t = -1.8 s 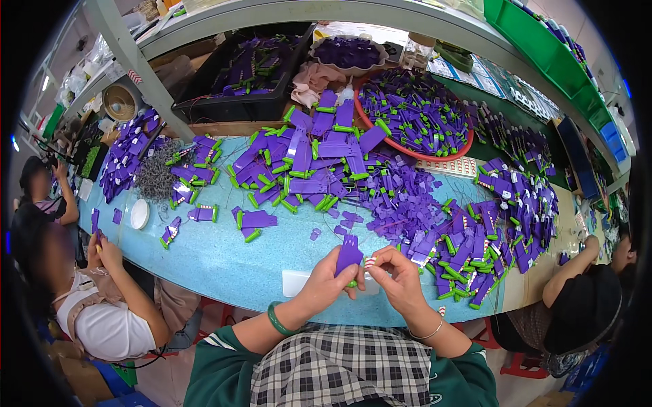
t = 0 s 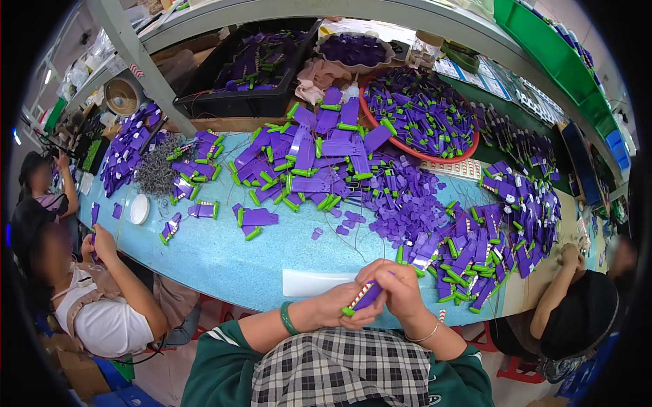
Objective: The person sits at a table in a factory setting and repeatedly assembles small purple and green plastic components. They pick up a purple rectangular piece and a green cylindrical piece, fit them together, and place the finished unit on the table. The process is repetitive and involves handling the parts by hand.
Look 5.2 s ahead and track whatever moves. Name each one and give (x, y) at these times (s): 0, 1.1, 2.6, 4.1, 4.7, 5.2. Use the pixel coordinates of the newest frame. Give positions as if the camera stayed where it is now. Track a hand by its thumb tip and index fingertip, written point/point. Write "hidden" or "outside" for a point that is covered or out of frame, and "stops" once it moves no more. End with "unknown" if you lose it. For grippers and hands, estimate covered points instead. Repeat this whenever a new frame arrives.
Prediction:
purple toy wing with green tip: (365, 296) (370, 290) (377, 262) (283, 235) (356, 272) (359, 280)
red-and-white striped sticker: (361, 294) (376, 281) (391, 261) (296, 239) hidden hidden
small purple plastic cap: hidden hidden hidden (395, 218) (364, 264) (362, 275)
left hand: (371, 285)/(372, 306) (354, 291)/(356, 292) (355, 268)/(356, 255) (288, 231)/(292, 225) (365, 279)/(361, 271) (367, 284)/(365, 285)
right hand: (372, 282)/(362, 278) (375, 305)/(378, 325) (382, 274)/(385, 253) (393, 226)/(399, 218) (367, 268)/(372, 264) (365, 273)/(371, 271)

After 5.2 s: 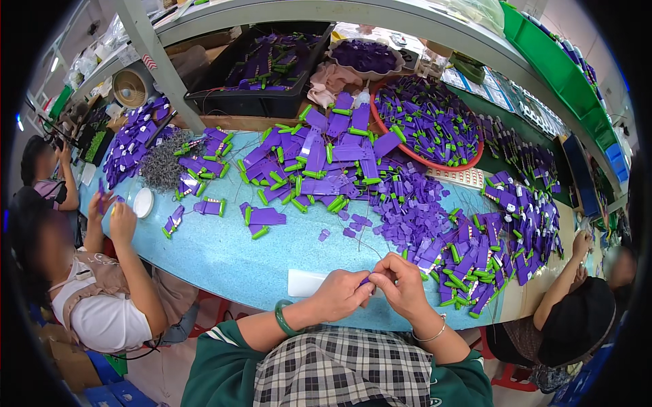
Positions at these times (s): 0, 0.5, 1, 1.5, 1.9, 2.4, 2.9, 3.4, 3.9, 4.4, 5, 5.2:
purple toy wing with green tip: (366, 282) (475, 226) hidden hidden hidden hidden hidden hidden hidden hidden hidden hidden
purple toy wing with green tip: (266, 216) (270, 217) (315, 240) (358, 285) (330, 241) (282, 220) (365, 253) (345, 277) (337, 277) (339, 276) (335, 277) (322, 264)
white sticker backing strip: (326, 284) (326, 284) (351, 307) hidden hidden hidden hidden hidden hidden hidden hidden hidden
sheet of red-striped stickers: (455, 176) (455, 176) (455, 176) (455, 176) (455, 176) (446, 179) (412, 276) (401, 286) (386, 289) (382, 294) (383, 301) (380, 302)
red-and-white striped sticker: hidden hidden hidden hidden hidden hidden (375, 268) (369, 275) (362, 282) (355, 288) (353, 295) (369, 280)
left hand: (372, 286)/(371, 288) (260, 225)/(263, 210) (303, 245)/(306, 235) (339, 288)/(348, 283) (317, 247)/(324, 235) (277, 222)/(282, 217) (371, 259)/(377, 256) (361, 281)/(359, 278) (352, 283)/(349, 279) (352, 282)/(352, 283) (349, 286)/(350, 287) (330, 267)/(330, 261)
right hand: (372, 275)/(378, 274) (462, 240)/(466, 228) (379, 313)/(374, 302) (415, 391)/(416, 390) (473, 336)/(462, 330) (462, 183)/(460, 179) (433, 291)/(433, 280) (363, 286)/(370, 276) (385, 293)/(399, 293) (379, 299)/(383, 290) (356, 297)/(362, 294) (373, 279)/(378, 273)

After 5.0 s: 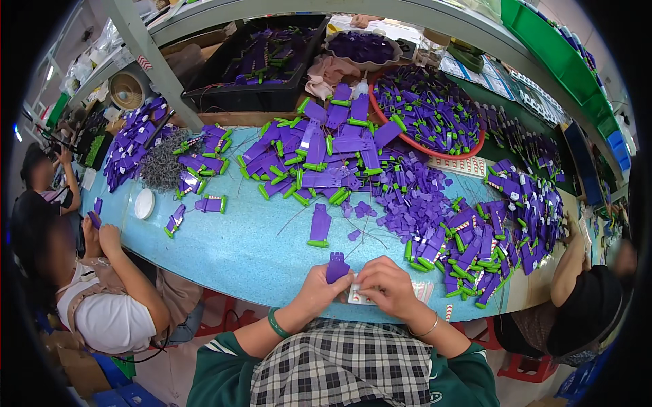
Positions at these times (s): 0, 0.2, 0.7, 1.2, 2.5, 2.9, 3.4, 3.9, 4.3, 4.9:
purple toy wing with green tip: (337, 270) (323, 257) (347, 261) (355, 255) (361, 268) (372, 283) (359, 277) (372, 294) (380, 280) (404, 256)
red-and-white striped sticker: (357, 288) (372, 272) (369, 261) (370, 262) (376, 269) (361, 289) (370, 275) (383, 294) (389, 276) (415, 257)
left hand: (352, 278)/(353, 279) (332, 260)/(332, 253) (363, 271)/(363, 268) (357, 266)/(366, 248) (366, 276)/(375, 267) (375, 279)/(375, 299) (354, 285)/(353, 284) (355, 292)/(358, 298) (365, 279)/(369, 278) (368, 188)/(364, 182)
right hand: (360, 290)/(365, 286) (376, 270)/(381, 264) (375, 266)/(378, 255) (366, 270)/(372, 268) (366, 275)/(374, 260) (361, 283)/(355, 275) (373, 265)/(368, 263) (364, 274)/(361, 289) (397, 279)/(393, 281) (407, 266)/(403, 259)

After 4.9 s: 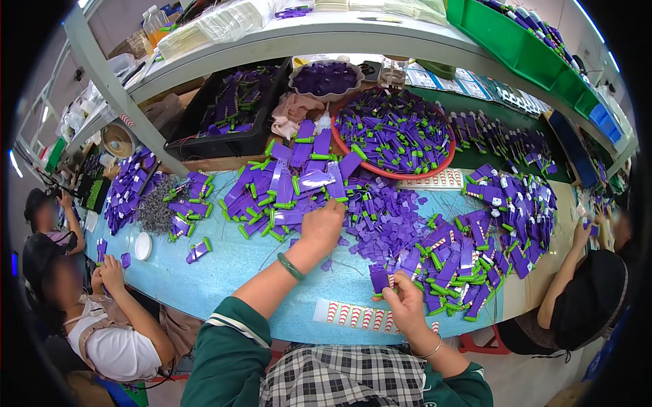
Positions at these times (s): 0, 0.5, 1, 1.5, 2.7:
purple toy wing with green tip: (380, 280) (381, 279) (354, 293) (329, 308) (316, 284)
red-and-white striped sticker: (391, 280) (391, 279) (362, 290) (330, 301) hidden
left hand: (342, 217)/(338, 212) (341, 223)/(341, 217) (333, 294)/(334, 283) (335, 313)/(337, 306) (321, 286)/(326, 284)
right hand: (383, 289)/(379, 283) (385, 291)/(383, 273) (366, 304)/(356, 286) (349, 319)/(340, 293) (338, 286)/(336, 282)

